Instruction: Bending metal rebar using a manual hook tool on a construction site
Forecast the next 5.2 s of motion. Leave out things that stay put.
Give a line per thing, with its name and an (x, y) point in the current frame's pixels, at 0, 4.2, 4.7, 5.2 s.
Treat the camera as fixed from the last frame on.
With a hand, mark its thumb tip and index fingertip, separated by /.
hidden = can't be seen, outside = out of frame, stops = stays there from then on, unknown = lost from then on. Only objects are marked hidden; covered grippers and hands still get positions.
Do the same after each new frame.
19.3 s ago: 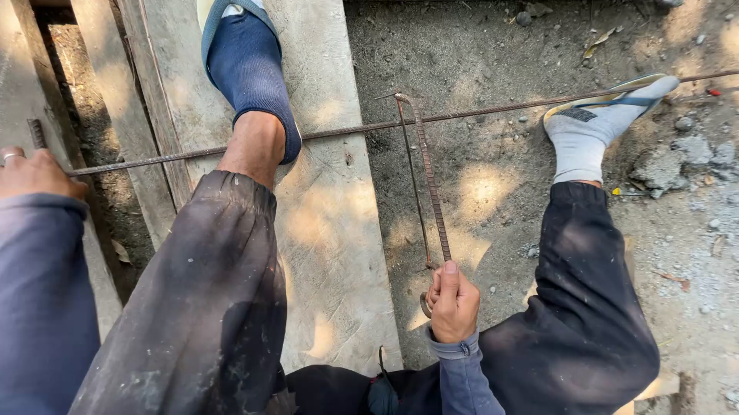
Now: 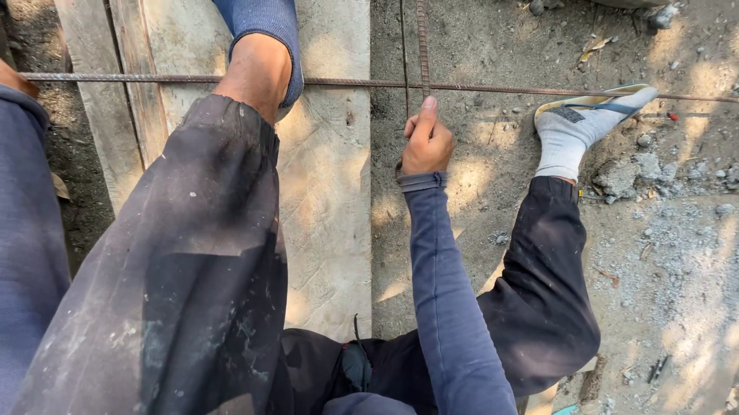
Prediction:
hacksaw with bent rebar frame: (420, 58) (424, 143) (436, 112) (463, 26)
right hand: (433, 99)/(405, 135) (431, 223)/(400, 247) (444, 183)/(413, 213) (460, 96)/(431, 123)

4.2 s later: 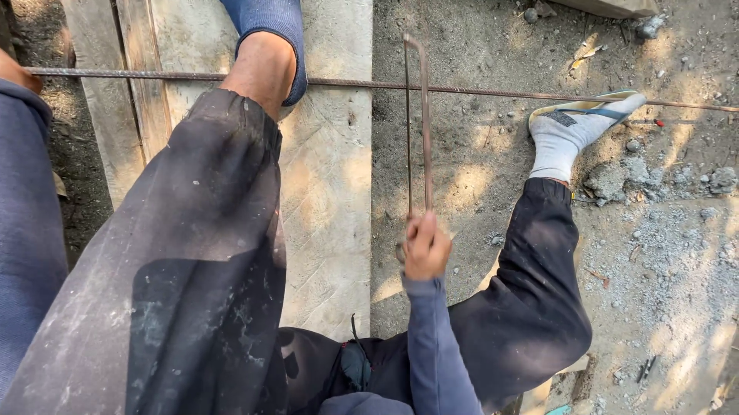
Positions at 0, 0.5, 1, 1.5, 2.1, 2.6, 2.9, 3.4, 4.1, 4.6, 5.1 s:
hacksaw with bent rebar frame: (423, 138) (433, 109) (458, 30) (449, 24) (442, 12) (440, 20) (440, 23) (430, 31) (423, 46) (439, 49) (439, 65)
long rusty rebar rod: hidden hidden (415, 75) (411, 72) (409, 64) (408, 72) (401, 58) (397, 60) (389, 66) (396, 58) (393, 60)
right hand: (430, 214)/(400, 238) (442, 176)/(413, 205) (456, 95)/(429, 122) (450, 95)/(422, 124) (446, 85)/(419, 116) (444, 91)/(416, 124) (435, 90)/(411, 110) (429, 86)/(407, 118) (423, 97)/(399, 116) (430, 112)/(409, 128) (442, 119)/(415, 147)

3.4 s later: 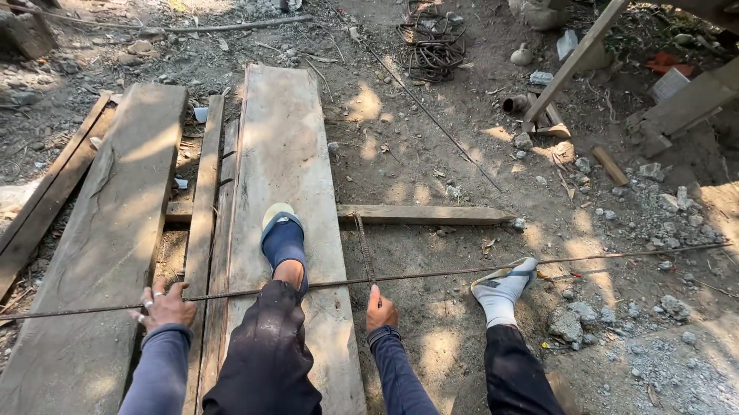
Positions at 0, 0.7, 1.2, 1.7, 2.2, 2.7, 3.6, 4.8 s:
hacksaw with bent rebar frame: (367, 257) (367, 266) (374, 264) (374, 271) (381, 315) (382, 328) (388, 336) (384, 327)
left hand: (182, 312)/(190, 286) (193, 305)/(181, 290) (196, 307)/(182, 289) (181, 303)/(180, 302) (184, 299)/(173, 294) (183, 300)/(172, 298) (183, 296)/(170, 294) (177, 313)/(176, 307)
right hand: (375, 285)/(371, 310) (375, 293)/(367, 312) (381, 299)/(374, 317) (387, 300)/(378, 326) (398, 374)/(384, 381) (398, 379)/(387, 400) (405, 399)/outside (400, 385)/(393, 409)

